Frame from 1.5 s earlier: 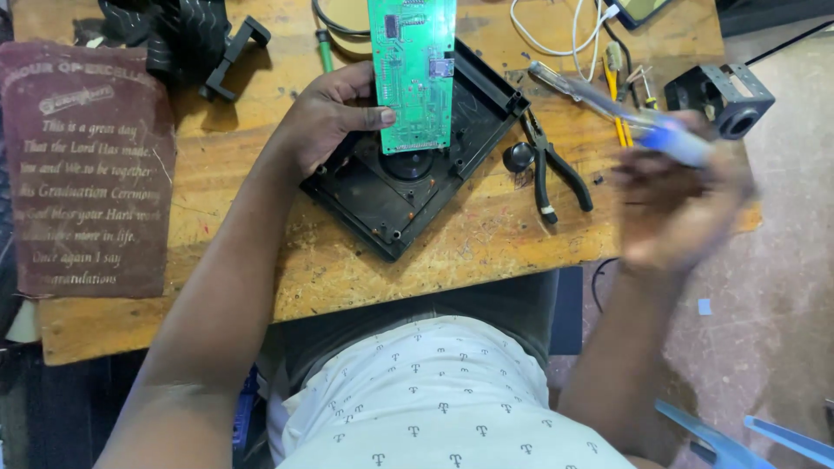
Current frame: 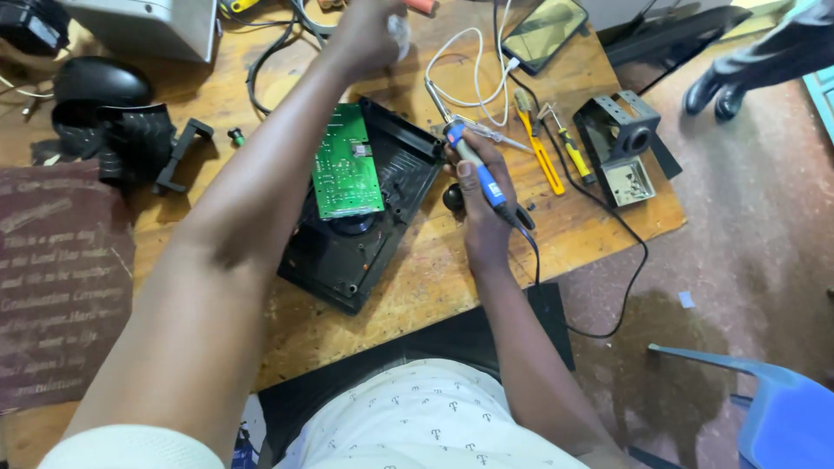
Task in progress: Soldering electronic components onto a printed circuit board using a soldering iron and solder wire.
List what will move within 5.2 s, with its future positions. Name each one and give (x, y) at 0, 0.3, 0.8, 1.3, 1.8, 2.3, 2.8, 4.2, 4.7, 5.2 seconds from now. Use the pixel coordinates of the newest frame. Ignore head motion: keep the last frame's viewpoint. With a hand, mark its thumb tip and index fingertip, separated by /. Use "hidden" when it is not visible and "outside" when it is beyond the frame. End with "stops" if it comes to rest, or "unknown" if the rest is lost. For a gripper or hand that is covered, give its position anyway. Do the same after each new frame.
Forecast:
blue-handled soldering iron: (459, 141) (455, 135) (305, 57) (317, 62) (334, 68) (358, 65) (417, 121) (406, 115) stops
white spool of solder wire: (397, 36) (322, 97) (274, 108) (303, 125) (289, 120) (255, 152) (275, 171) (298, 176) stops
left hand: (397, 31)/(405, 24) (317, 130)/(330, 67) (257, 93)/(270, 77) (301, 105)/(311, 98) (317, 124)/(304, 111) (260, 122)/(266, 125) (295, 132)/(278, 144) (310, 140)/(307, 145) stops
right hand: (463, 164)/(466, 136) (450, 164)/(445, 149) (305, 116)/(308, 79) (304, 133)/(322, 81) (332, 111)/(344, 84) (373, 80)/(373, 58) (448, 89)/(453, 92) (436, 84)/(423, 102) stops

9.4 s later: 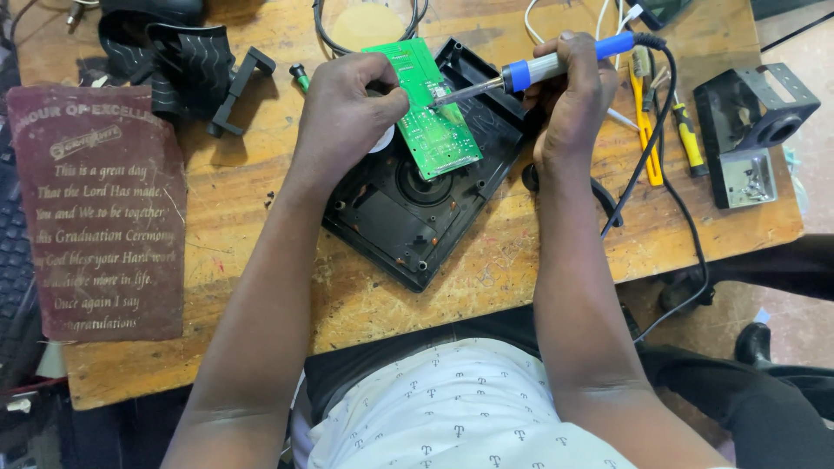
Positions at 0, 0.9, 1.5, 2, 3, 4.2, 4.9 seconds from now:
blue-handled soldering iron: (519, 76) (546, 34) (531, 49) (535, 53) (550, 34) (506, 62) (532, 55)
white spool of solder wire: (380, 138) (359, 115) (364, 129) (314, 112) (335, 129) (358, 136) (332, 135)
left hand: (395, 97)/(391, 104) (369, 58)/(377, 70) (380, 64)/(388, 76) (328, 39)/(320, 53) (364, 69)/(366, 87) (404, 69)/(391, 75) (377, 82)/(374, 64)
right hand: (569, 37)/(540, 59) (612, 19)/(575, 19) (591, 22)/(550, 34) (595, 25)/(555, 35) (594, 18)/(601, 18) (556, 47)/(554, 36) (581, 40)/(579, 30)

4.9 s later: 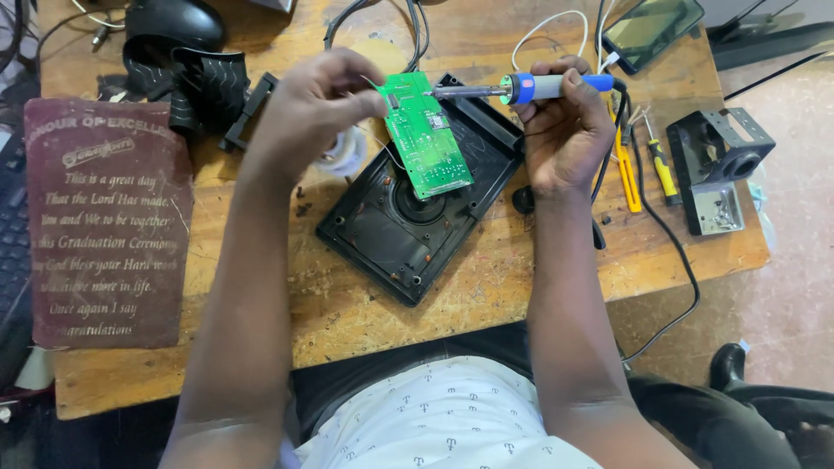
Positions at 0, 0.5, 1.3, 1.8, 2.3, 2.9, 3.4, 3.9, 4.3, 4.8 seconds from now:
green and yellow printed circuit board: (424, 135) (424, 135) (424, 135) (424, 135) (424, 135) (424, 135) (424, 135) (422, 130) (408, 78) (377, 42)
blue-handled soldering iron: (524, 89) (515, 92) (519, 76) (543, 68) (532, 112) (517, 114) (526, 120) (537, 116) (562, 91) (562, 67)
white spool of solder wire: (341, 151) (342, 149) (346, 152) (345, 141) (363, 140) (354, 148) (346, 155) (359, 170) (342, 140) (323, 116)
left hand: (385, 105)/(383, 90) (380, 108)/(373, 95) (387, 100)/(384, 109) (371, 77)/(375, 101) (385, 122)/(391, 105) (397, 130)/(416, 126) (370, 132)/(383, 137) (408, 135)/(397, 146) (382, 98)/(375, 90) (341, 52)/(339, 48)
right hand: (567, 78)/(565, 69) (562, 78)/(556, 71) (574, 64)/(556, 62) (575, 65)/(595, 81) (563, 91)/(576, 89) (546, 90)/(560, 88) (553, 94)/(566, 96) (569, 90)/(573, 91) (592, 75)/(572, 80) (603, 58)/(571, 72)

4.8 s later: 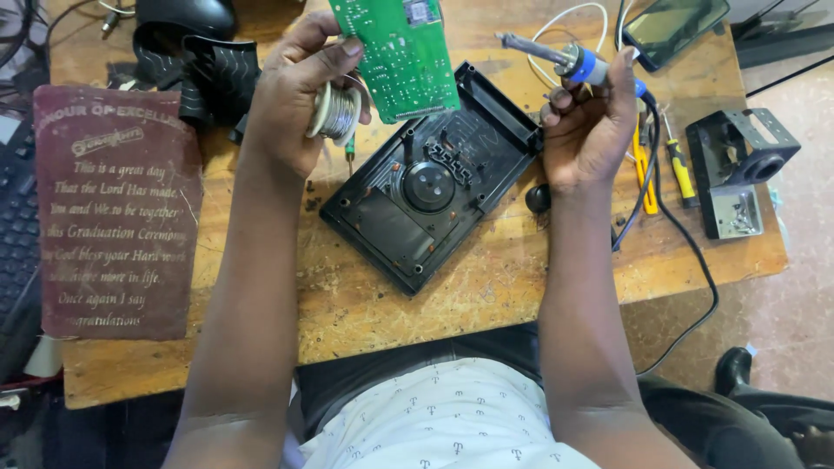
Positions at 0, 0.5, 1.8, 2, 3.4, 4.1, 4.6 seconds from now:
green and yellow printed circuit board: (394, 36) (342, 53) (358, 118) (352, 112) (444, 130) stops
blue-handled soldering iron: (582, 65) (533, 61) (541, 61) (541, 60) (560, 54) (487, 57) (484, 59)
white spool of solder wire: (336, 112) (325, 120) hidden hidden (355, 127) (404, 149) (413, 153)
left hand: (356, 46)/(354, 42) (343, 51)/(408, 39) (354, 85)/(440, 85) (348, 81)/(425, 90) (367, 94)/(385, 86) (416, 112)/(425, 67) (433, 118)/(440, 80)
right hand: (627, 56)/(592, 70) (580, 63)/(569, 47) (577, 72)/(571, 61) (577, 72)/(570, 61) (599, 65)/(591, 53) (471, 118)/(489, 80) (461, 109)/(484, 79)

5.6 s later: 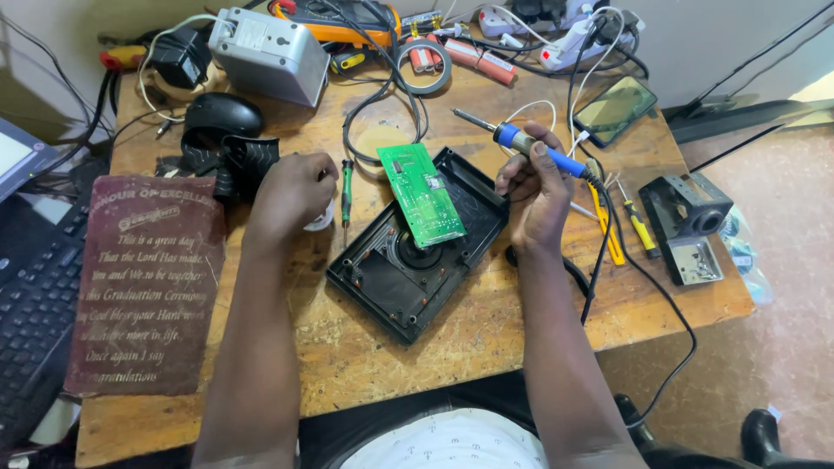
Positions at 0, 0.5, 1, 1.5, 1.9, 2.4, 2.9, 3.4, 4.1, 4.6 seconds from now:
green and yellow printed circuit board: (421, 194) (421, 194) (418, 198) (418, 149) (438, 135) (434, 128) (374, 167) (321, 170) (373, 176) (386, 193)
blue-handled soldering iron: (508, 135) (508, 141) (506, 135) (486, 130) (494, 130) (488, 130) (499, 131) (493, 137) stops
left hand: (331, 176)/(336, 177) (329, 160)/(341, 152) (406, 185)/(401, 189) (395, 153)/(384, 145) (429, 185)/(404, 133) (437, 184)/(447, 166) (385, 163)/(416, 166) (328, 147)/(359, 156) (386, 178)/(437, 200) (371, 258)/(443, 218)
right hand: (540, 145)/(534, 128) (536, 149)/(528, 139) (529, 151)/(522, 148) (487, 177)/(499, 146) (482, 175)/(510, 148) (482, 180)/(503, 148) (509, 165)/(517, 147) (507, 166)/(513, 150) stops

